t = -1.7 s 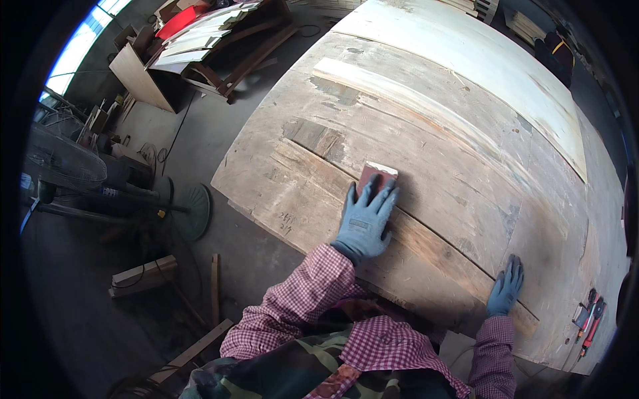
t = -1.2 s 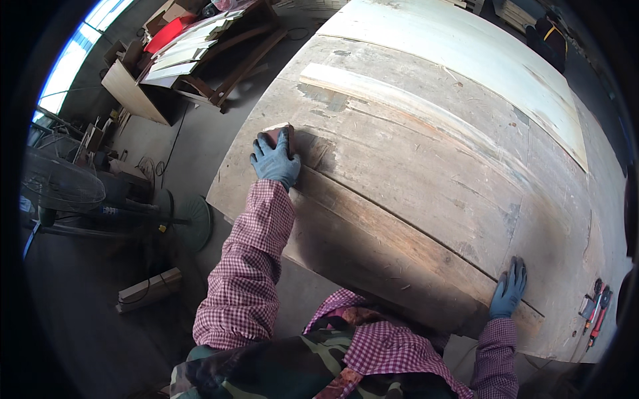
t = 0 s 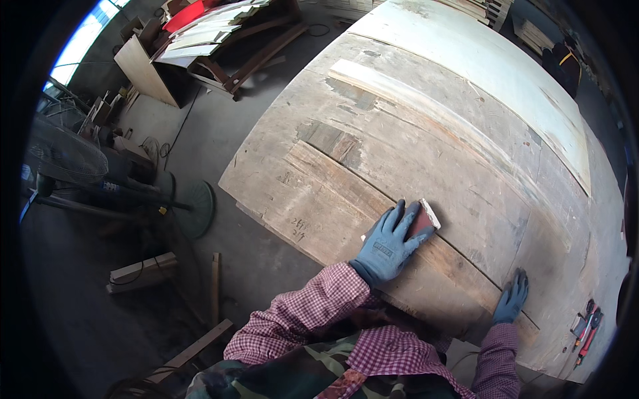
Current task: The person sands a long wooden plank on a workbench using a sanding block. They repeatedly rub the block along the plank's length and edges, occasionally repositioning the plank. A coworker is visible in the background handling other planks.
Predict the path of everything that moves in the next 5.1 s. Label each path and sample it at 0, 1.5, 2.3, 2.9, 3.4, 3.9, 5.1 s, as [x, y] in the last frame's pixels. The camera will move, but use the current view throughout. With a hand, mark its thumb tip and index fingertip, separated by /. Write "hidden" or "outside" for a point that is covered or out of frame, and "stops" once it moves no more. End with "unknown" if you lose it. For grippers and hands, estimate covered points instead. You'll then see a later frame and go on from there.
reddish-brown sanding block: [417, 221] [477, 251] [461, 255] [394, 189] [304, 134] [449, 231] [317, 129]
long brown wooden plank: [423, 243] [417, 235] [416, 232] [418, 239] [417, 242] [421, 230] [431, 245]
left hand: [402, 245]/[426, 221] [467, 268]/[486, 253] [450, 269]/[472, 254] [384, 214]/[403, 188] [309, 150]/[313, 123] [429, 245]/[456, 226] [319, 150]/[320, 122]
right hand: [510, 286]/[519, 269] [508, 284]/[519, 268] [511, 285]/[520, 269] [507, 284]/[518, 266] [508, 285]/[519, 268] [510, 286]/[519, 270] [478, 295]/[496, 276]

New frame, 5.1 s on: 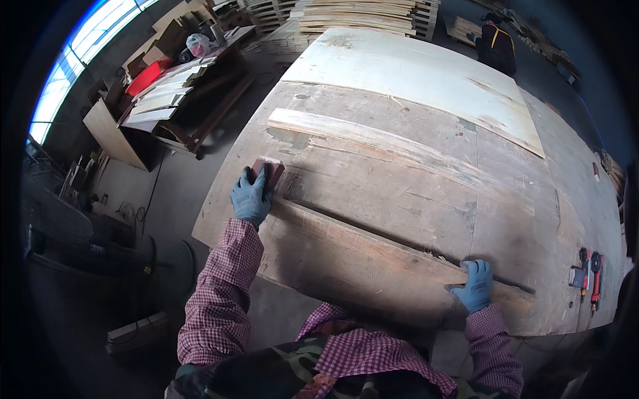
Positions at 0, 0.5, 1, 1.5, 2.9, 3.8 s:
reddish-brown sanding block: [266, 175] [339, 194] [235, 173] [393, 234] [430, 238] [413, 251]
long brown wooden plank: [389, 253] [380, 242] [367, 238] [376, 234] [389, 246] [415, 242]
left hand: [270, 192]/[267, 168] [337, 218]/[345, 189] [236, 185]/[230, 167] [386, 253]/[399, 226] [416, 260]/[435, 235] [358, 240]/[362, 187]
right hand: [449, 285]/[461, 263] [457, 271]/[460, 257] [455, 270]/[460, 257] [461, 269]/[466, 257] [450, 270]/[458, 257] [419, 272]/[420, 236]

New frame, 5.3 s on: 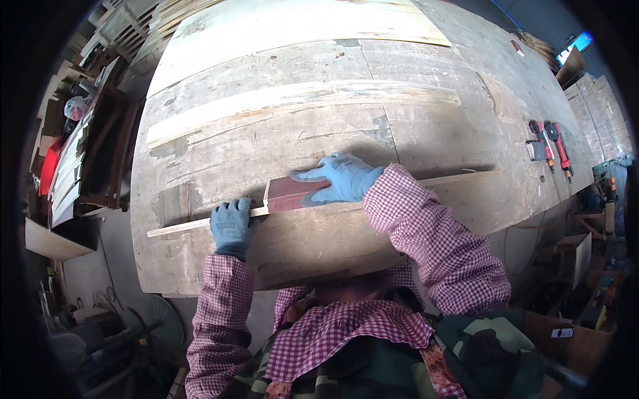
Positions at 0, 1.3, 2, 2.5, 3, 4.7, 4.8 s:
reddish-brown sanding block: [296, 194] [290, 194] [273, 191] [343, 172] [463, 160] [499, 165] [502, 165]
long brown wooden plank: [326, 199] [325, 197] [330, 189] [323, 192] [333, 192] [370, 184] [373, 186]
left hand: [256, 216]/[247, 204] [259, 215]/[246, 202] [261, 216]/[243, 201] [257, 215]/[246, 201] [259, 216]/[247, 202] [238, 217]/[232, 203] [238, 218]/[232, 204]
right hand: [312, 208]/[305, 175] [311, 219]/[301, 180] [285, 216]/[289, 175] [343, 198]/[364, 161] [446, 173]/[470, 158] [479, 176]/[498, 167] [493, 176]/[509, 169]

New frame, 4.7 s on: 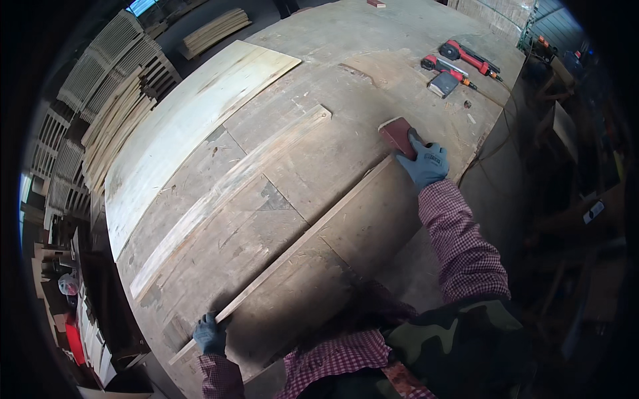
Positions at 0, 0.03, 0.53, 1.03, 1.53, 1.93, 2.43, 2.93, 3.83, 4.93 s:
reddish-brown sanding block: [398, 138] [404, 134] [318, 230] [405, 150] [265, 277] [401, 142] [236, 312] [344, 230] [259, 311] [178, 361]
long brown wooden plank: [305, 237] [309, 237] [302, 257] [306, 263] [305, 260] [311, 260] [285, 281] [271, 298] [266, 298] [284, 290]
left hand: [224, 323]/[214, 315] [225, 323]/[215, 315] [227, 329]/[222, 319] [246, 338]/[226, 319] [248, 330]/[211, 303] [248, 331]/[213, 303] [228, 328]/[192, 309] [226, 327]/[196, 309] [205, 330]/[189, 311] [183, 359]/[167, 359]
right hand: [386, 165]/[400, 140] [402, 151]/[416, 130] [328, 256]/[323, 219] [407, 167]/[417, 142] [278, 299]/[264, 269] [398, 156]/[413, 135] [255, 327]/[234, 302] [373, 241]/[346, 225] [284, 313]/[252, 307] [308, 217]/[288, 201]

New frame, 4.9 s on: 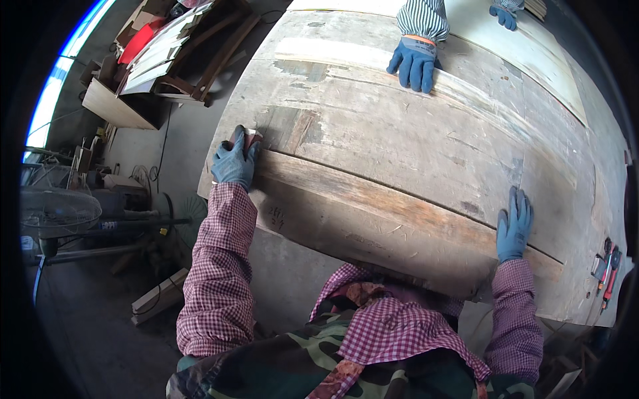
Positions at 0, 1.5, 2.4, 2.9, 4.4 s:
reddish-brown sanding block: [249, 141] [248, 139] [253, 147] [261, 117] [245, 137]
long brown wooden plank: [401, 205] [395, 201] [411, 183] [398, 186] [418, 167]
left hand: [258, 145]/[240, 127] [257, 140]/[234, 131] [261, 147]/[243, 137] [269, 114]/[253, 114] [261, 138]/[234, 125]
right hand: [505, 213]/[515, 190] [509, 214]/[517, 193] [495, 212]/[504, 185] [457, 243]/[473, 198] [484, 213]/[490, 197]

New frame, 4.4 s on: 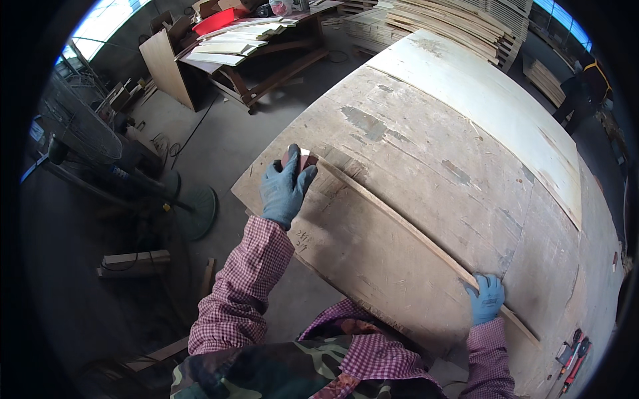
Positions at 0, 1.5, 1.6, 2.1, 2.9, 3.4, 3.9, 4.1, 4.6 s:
reddish-brown sanding block: [299, 163] [452, 261] [427, 231] [437, 238] [407, 230] [323, 163] [395, 212] [336, 177] [430, 239]
long brown wooden plank: [421, 238] [426, 242] [428, 244] [427, 254] [419, 259] [424, 259] [425, 263] [428, 263] [435, 265]
left hand: [314, 170]/[292, 148] [462, 279]/[477, 250] [437, 255]/[451, 223] [445, 258]/[457, 226] [418, 249]/[423, 218] [331, 165]/[321, 143] [405, 232]/[402, 205] [344, 182]/[330, 170] [435, 257]/[428, 236]
right hand: [469, 288]/[477, 274] [466, 290]/[476, 277] [474, 294]/[486, 278] [478, 302]/[488, 292] [479, 312]/[484, 293] stops

